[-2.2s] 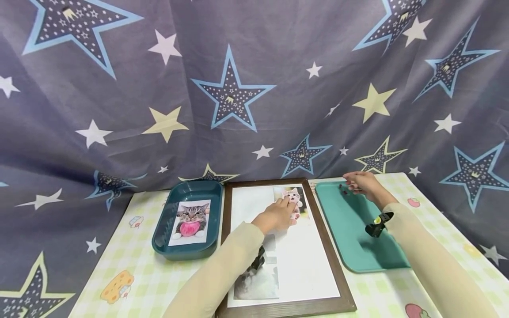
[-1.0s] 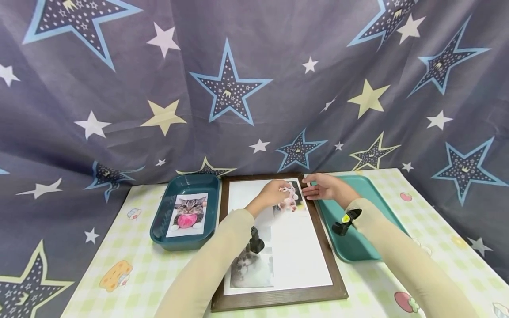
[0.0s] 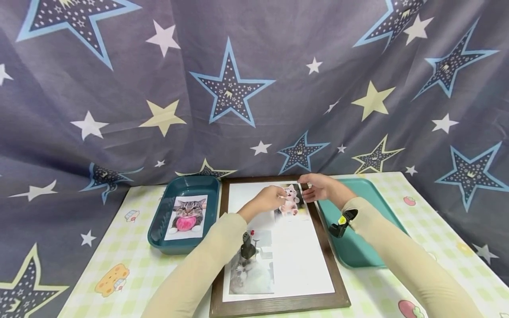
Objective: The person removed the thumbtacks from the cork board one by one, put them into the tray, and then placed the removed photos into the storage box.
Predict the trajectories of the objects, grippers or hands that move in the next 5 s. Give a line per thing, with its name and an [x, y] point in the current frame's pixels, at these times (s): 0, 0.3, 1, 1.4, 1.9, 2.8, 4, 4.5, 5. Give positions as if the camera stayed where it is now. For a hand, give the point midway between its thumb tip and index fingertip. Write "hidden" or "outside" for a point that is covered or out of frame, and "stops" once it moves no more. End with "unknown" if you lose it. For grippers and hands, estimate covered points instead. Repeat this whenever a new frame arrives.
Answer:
photo of a cream kitten: [290, 200] [290, 200] [290, 200] [290, 200] [289, 201] [286, 202] [258, 188] [236, 189] [216, 192]
left hand: [279, 198] [274, 210] [273, 210] [274, 198] [197, 179] [153, 201] stops
right hand: [293, 181] [293, 181] [290, 189] [290, 192] [291, 193] [293, 194] [265, 182] [245, 181] [224, 184]

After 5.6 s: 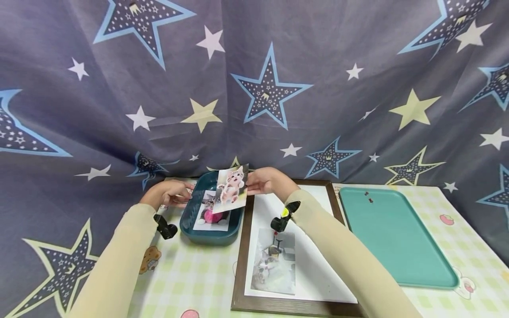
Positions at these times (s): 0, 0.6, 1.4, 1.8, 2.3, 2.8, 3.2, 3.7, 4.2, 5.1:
photo of a cream kitten: [231, 188] [231, 197] [229, 201] [227, 203] [226, 203] [221, 206] [216, 207] [211, 209] stops
right hand: [237, 182] [237, 188] [234, 191] [231, 194] [230, 194] [229, 193] [228, 192] [222, 196] [218, 196] [219, 192]

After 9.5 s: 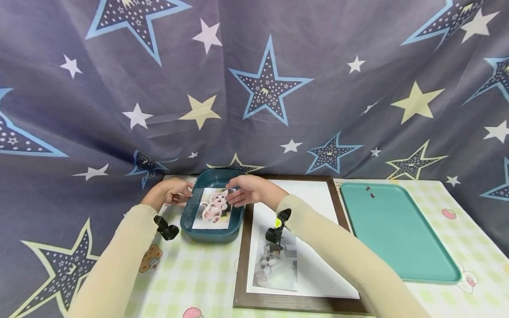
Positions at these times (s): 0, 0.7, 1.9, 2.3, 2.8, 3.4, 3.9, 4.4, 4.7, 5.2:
left hand: [188, 191] [189, 187] [259, 208] [267, 228] [275, 249] [276, 262] stops
right hand: [222, 188] [240, 202] [272, 210] [276, 215] [273, 223] [269, 225] stops

